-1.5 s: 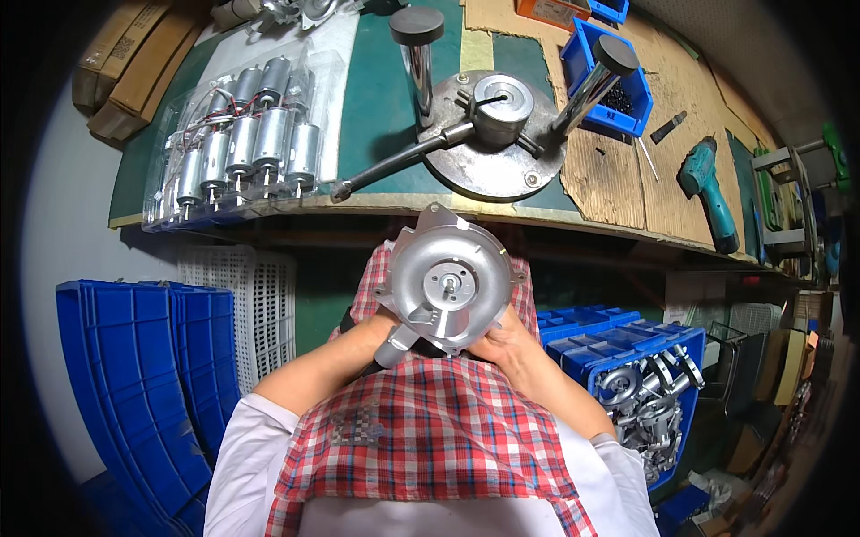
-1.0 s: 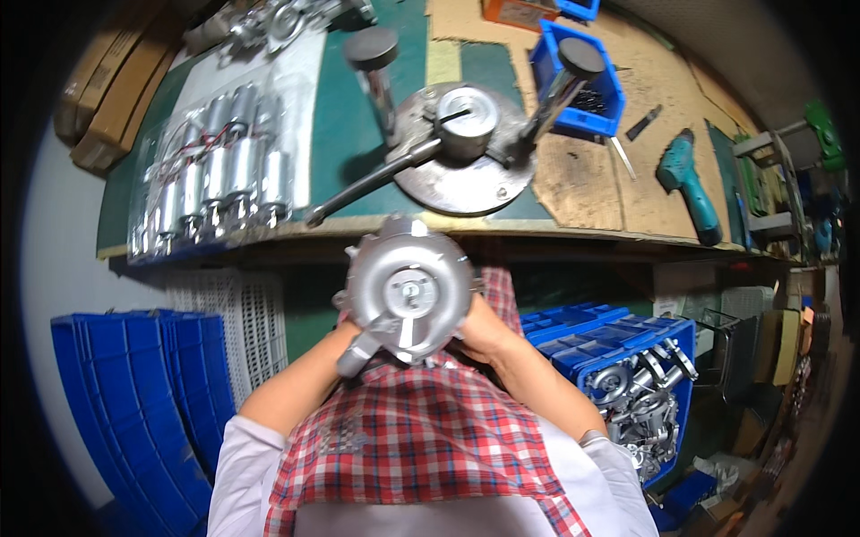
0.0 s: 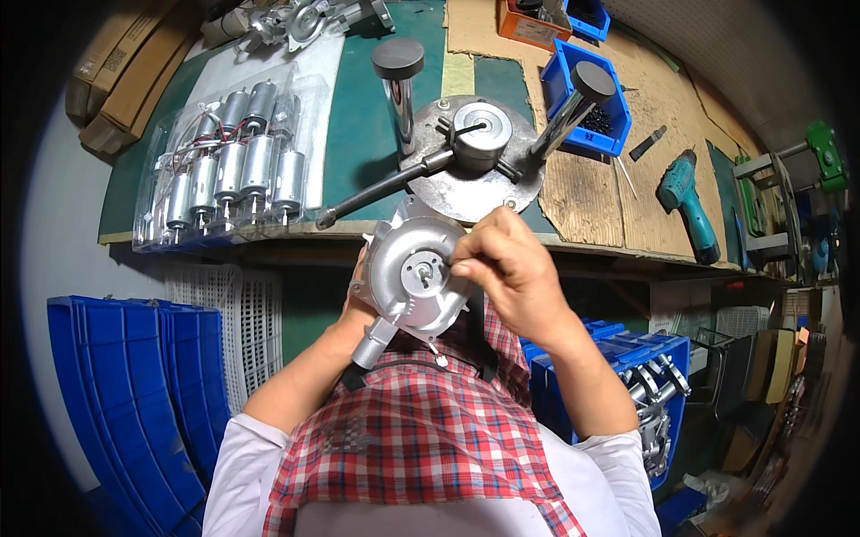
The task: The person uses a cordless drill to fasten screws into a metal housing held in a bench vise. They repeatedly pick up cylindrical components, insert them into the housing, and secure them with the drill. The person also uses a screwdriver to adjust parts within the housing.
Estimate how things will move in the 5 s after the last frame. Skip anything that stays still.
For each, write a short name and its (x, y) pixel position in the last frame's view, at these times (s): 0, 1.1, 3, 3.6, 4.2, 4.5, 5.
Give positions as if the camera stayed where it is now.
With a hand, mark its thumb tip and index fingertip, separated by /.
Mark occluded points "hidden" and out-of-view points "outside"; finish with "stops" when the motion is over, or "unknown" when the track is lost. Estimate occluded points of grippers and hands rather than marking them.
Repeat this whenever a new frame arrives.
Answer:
round silver housing with motor: (419, 274) (396, 276) (412, 266) (404, 269) (404, 268) (414, 272) (357, 306)
small black screw: (447, 264) (410, 267) hidden (416, 257) (413, 255) (428, 261) hidden
small black screw: hidden hidden (410, 270) (391, 269) (390, 267) (406, 273) hidden
left hand: (429, 286)/(421, 247) (399, 262)/(397, 241) (428, 274)/(418, 248) (417, 265)/(418, 245) (424, 279)/(414, 252) (432, 287)/(418, 258) (367, 291)/(368, 269)
right hand: (460, 267)/(467, 258) (583, 115)/(575, 101) (423, 278)/(426, 266) (495, 241)/(509, 229) (528, 240)/(529, 231) (440, 296)/(440, 286) (625, 213)/(641, 205)

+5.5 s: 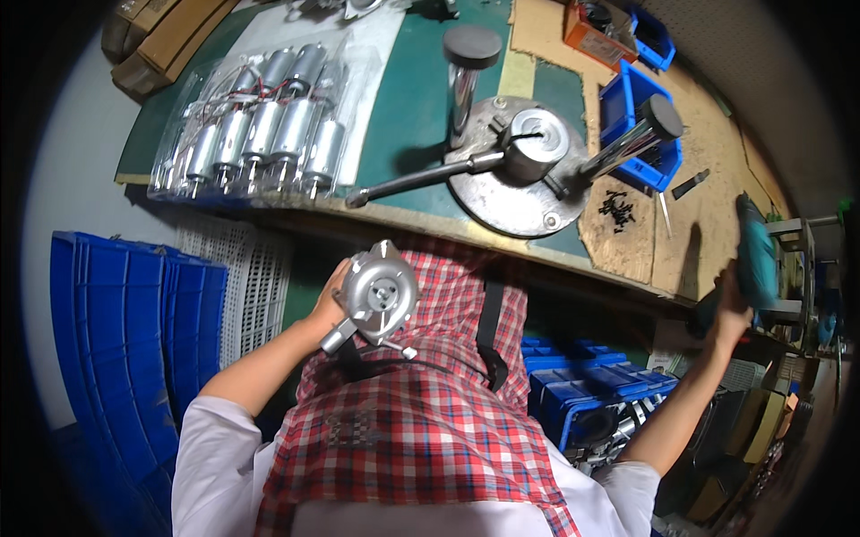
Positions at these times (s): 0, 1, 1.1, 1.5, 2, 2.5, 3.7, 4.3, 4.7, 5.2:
round silver housing with motor: (380, 293) (388, 291) (388, 291) (389, 292) (391, 288) (392, 287) (391, 283) (392, 282) (393, 283) (507, 103)
teal cordless drill: (752, 262) (517, 345) (517, 344) (518, 344) (508, 348) (510, 351) (515, 352) (503, 353) (542, 356) (753, 337)
left hand: (371, 287)/(372, 266) (379, 292)/(381, 263) (379, 293)/(382, 265) (382, 295)/(385, 265) (383, 302)/(387, 259) (383, 302)/(388, 257) (383, 293)/(387, 250) (384, 291)/(389, 250) (387, 293)/(391, 259) (502, 129)/(513, 103)
right hand: (726, 272)/(730, 267) (495, 381)/(499, 361) (495, 381)/(498, 361) (497, 384)/(501, 360) (492, 395)/(495, 363) (492, 393)/(498, 343) (492, 392)/(495, 370) (486, 392)/(495, 349) (519, 402)/(531, 367) (727, 334)/(735, 319)

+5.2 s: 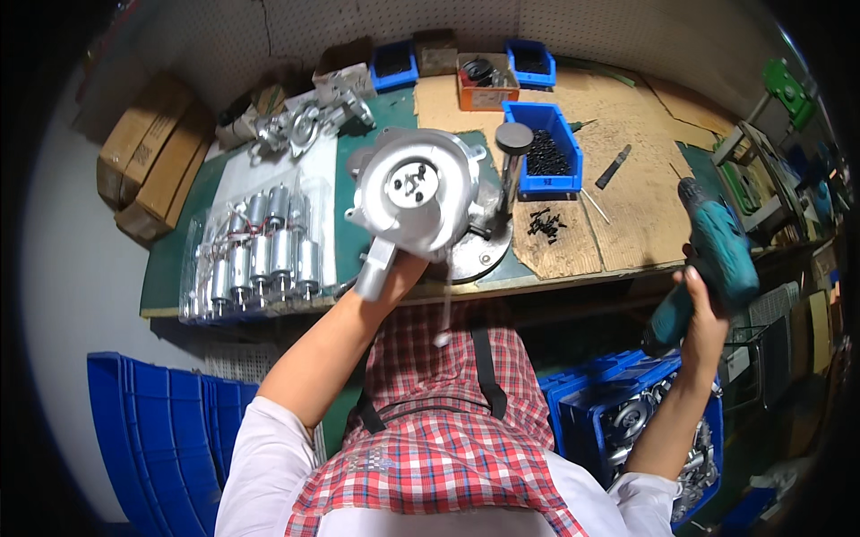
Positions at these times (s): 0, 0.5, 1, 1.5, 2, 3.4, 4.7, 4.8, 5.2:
round silver housing with motor: (414, 188) (428, 150) (439, 164) (442, 166) (443, 164) (418, 153) stops
teal cordless drill: (716, 255) (657, 210) (660, 214) (660, 214) (660, 214) (673, 190) outside outside (414, 5)
steel vise lever: hidden hidden hidden (402, 288) (425, 296) (522, 256) stops
left hand: (416, 208)/(421, 185) (453, 177)/(445, 158) (459, 207)/(452, 180) (466, 207)/(460, 178) (475, 201)/(464, 181) (383, 238)/(385, 200) (496, 63)/(454, 46) (486, 61)/(455, 44) (488, 69)/(456, 44)
right hand: (689, 269)/(695, 253) (662, 233)/(673, 194) (575, 255)/(570, 242) (373, 306)/(370, 303) (405, 322)/(399, 318) (672, 207)/(680, 181) (517, 28)/outside (511, 23)/outside (500, 20)/outside

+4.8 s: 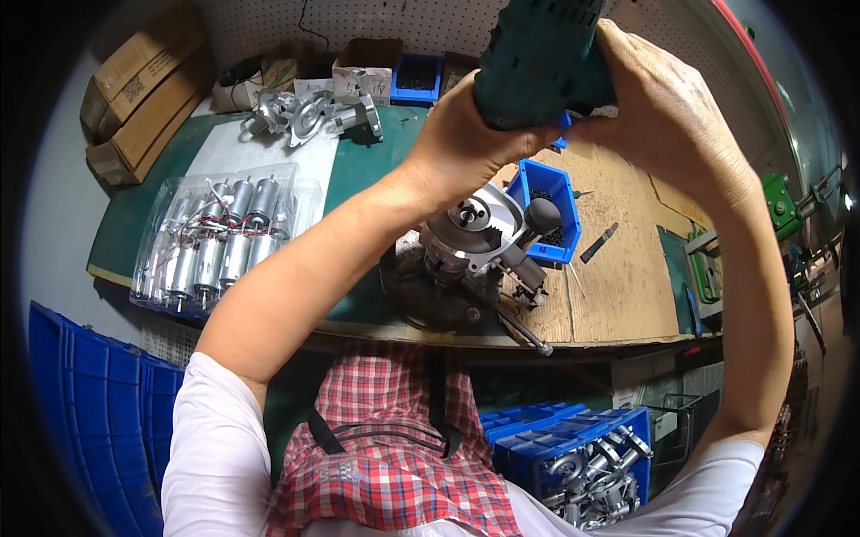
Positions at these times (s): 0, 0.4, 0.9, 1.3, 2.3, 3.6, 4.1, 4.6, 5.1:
teal cordless drill: (540, 60) (538, 66) (537, 67) (557, 68) (576, 77) (570, 71) (561, 76) (545, 82) (549, 88)
left hand: (555, 139)/(523, 102) (554, 147)/(526, 104) (551, 142)/(516, 100) (550, 151)/(520, 102) (569, 172)/(560, 129) (560, 146)/(535, 100) (554, 149)/(526, 99) (538, 181)/(536, 135) (544, 178)/(533, 129)
right hand: (589, 108)/(588, 29) (583, 103)/(605, 57) (577, 103)/(598, 50) (577, 113)/(583, 34) (607, 121)/(625, 60) (587, 116)/(586, 39) (572, 100)/(603, 5) (593, 122)/(614, 57) (590, 112)/(617, 60)

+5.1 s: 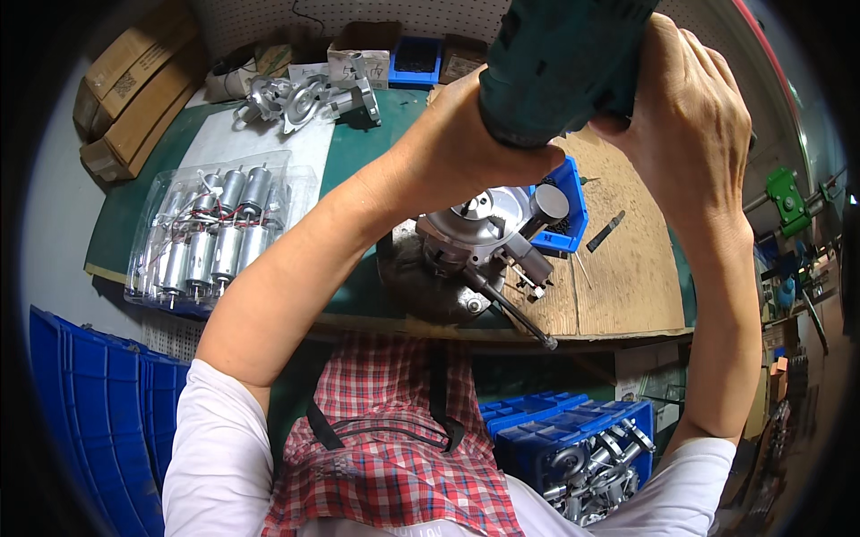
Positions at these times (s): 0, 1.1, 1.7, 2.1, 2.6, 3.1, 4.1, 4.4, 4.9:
round silver housing with motor: (473, 213) (473, 213) (473, 213) (473, 213) (463, 204) (466, 206) (462, 204) (464, 208) (619, 424)
teal cordless drill: (562, 64) (684, 130) (616, 263) (618, 259) (630, 272) stops
steel vise lever: (512, 311) (512, 311) (481, 300) (439, 323) hidden hidden hidden hidden hidden
left hand: (554, 166)/(541, 111) (593, 144)/(631, 63) (541, 370)/(536, 353) (463, 417)/(446, 400) (446, 260)/(425, 234) (475, 243)/(470, 216) (472, 242)/(469, 224) (469, 253)/(467, 234) (500, 453)/(518, 400)
right hand: (604, 95)/(638, 38) (667, 179)/(679, 115) (630, 288)/(632, 242) (626, 291)/(633, 245) (486, 299)/(480, 291) (392, 380)/(385, 351) (491, 365)/(482, 345) (494, 366)/(490, 344) (546, 413)/(573, 381)

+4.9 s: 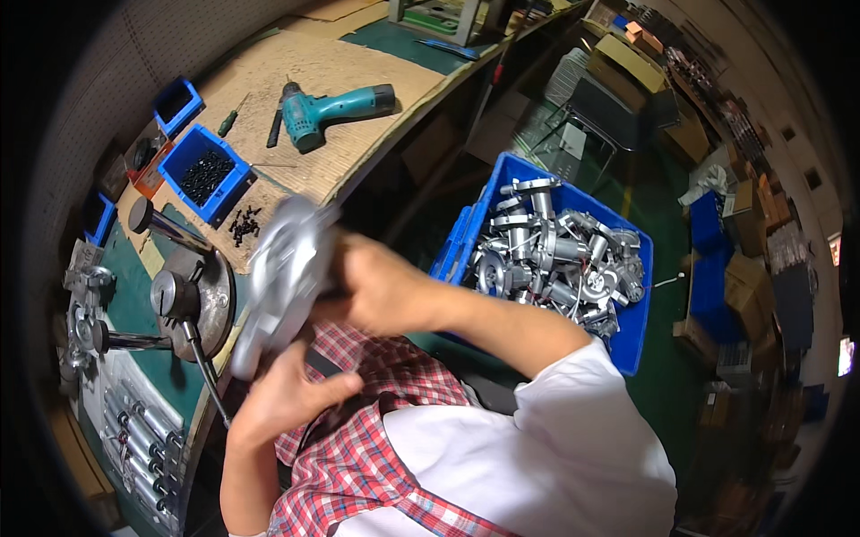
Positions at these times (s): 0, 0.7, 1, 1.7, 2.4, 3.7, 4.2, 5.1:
round silver housing with motor: (289, 275) (595, 205) hidden hidden hidden hidden hidden hidden
silver cylindrical motor: (148, 496) (148, 496) (148, 496) (148, 496) (137, 486) (260, 284) (196, 395) (262, 430)
round silver cast housing: (83, 331) (83, 331) (83, 331) (83, 331) (83, 331) hidden (254, 486) (267, 423)
left hand: (339, 378)/(316, 318) (191, 381)/(164, 346) (105, 422)/(88, 417) (118, 464)/(116, 465) (155, 481)/(138, 492) (76, 414)/(67, 422) (261, 504)/(254, 516) (291, 447)/(268, 427)
right hand: (310, 314)/(290, 268) (583, 204)/(591, 212) (560, 187)/(575, 183) (364, 183)/(367, 174) (248, 262)/(248, 257) (268, 308)/(288, 242) (216, 402)/(198, 369) (291, 433)/(257, 403)

